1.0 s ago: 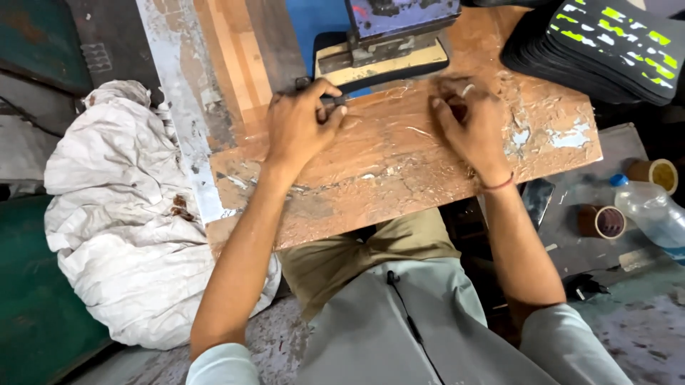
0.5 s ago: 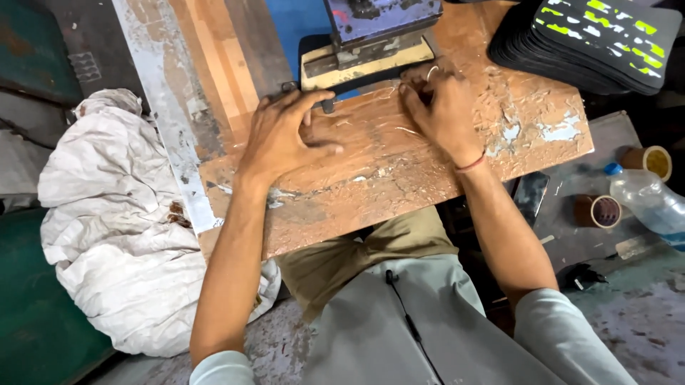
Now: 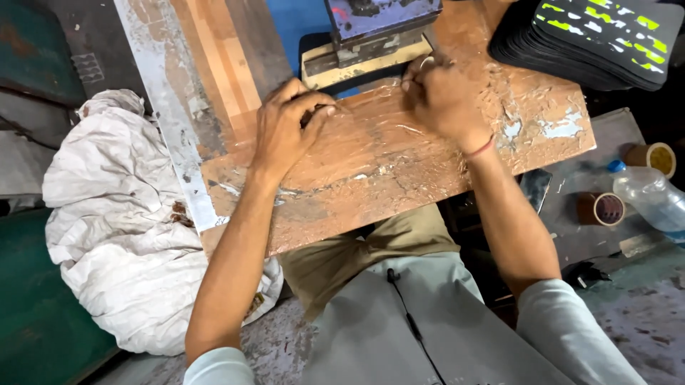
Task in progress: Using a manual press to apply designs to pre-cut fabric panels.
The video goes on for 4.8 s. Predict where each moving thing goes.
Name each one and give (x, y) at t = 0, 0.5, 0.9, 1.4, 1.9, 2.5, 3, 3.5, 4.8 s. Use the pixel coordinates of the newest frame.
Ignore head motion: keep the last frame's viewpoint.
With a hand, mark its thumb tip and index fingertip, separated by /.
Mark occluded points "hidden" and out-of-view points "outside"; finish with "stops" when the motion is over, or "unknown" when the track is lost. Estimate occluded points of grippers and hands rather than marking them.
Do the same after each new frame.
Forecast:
left hand: (333, 114)/(330, 106) (338, 114)/(334, 106) (338, 111)/(337, 102) (342, 104)/(337, 84) (398, 99)/(385, 72) (389, 81)/(391, 73) (383, 165)/(386, 159) (379, 167)/(380, 162) (366, 186)/(361, 147)
right hand: (410, 88)/(407, 88) (407, 101)/(413, 80) (417, 141)/(425, 139) (413, 112)/(427, 98) (411, 83)/(414, 66) (427, 81)/(427, 68) (447, 69)/(439, 66) (402, 184)/(402, 166) (401, 195)/(382, 198)

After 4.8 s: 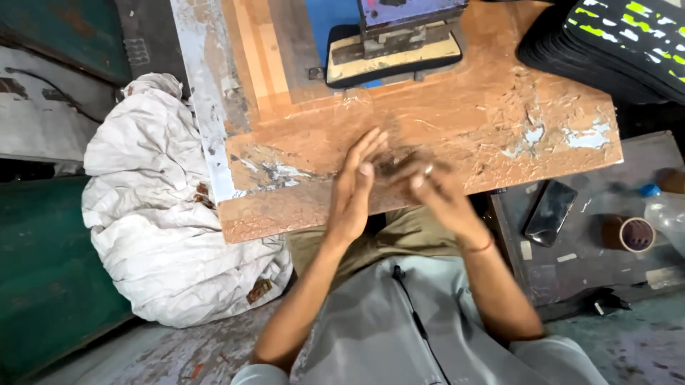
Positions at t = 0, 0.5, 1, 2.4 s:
left hand: (379, 166)/(377, 130) (371, 153)/(380, 131) (403, 99)/(396, 62) (273, 169)/(290, 168)
right hand: (412, 179)/(394, 183) (429, 181)/(391, 154) (423, 84)/(426, 65) (423, 147)/(424, 126)

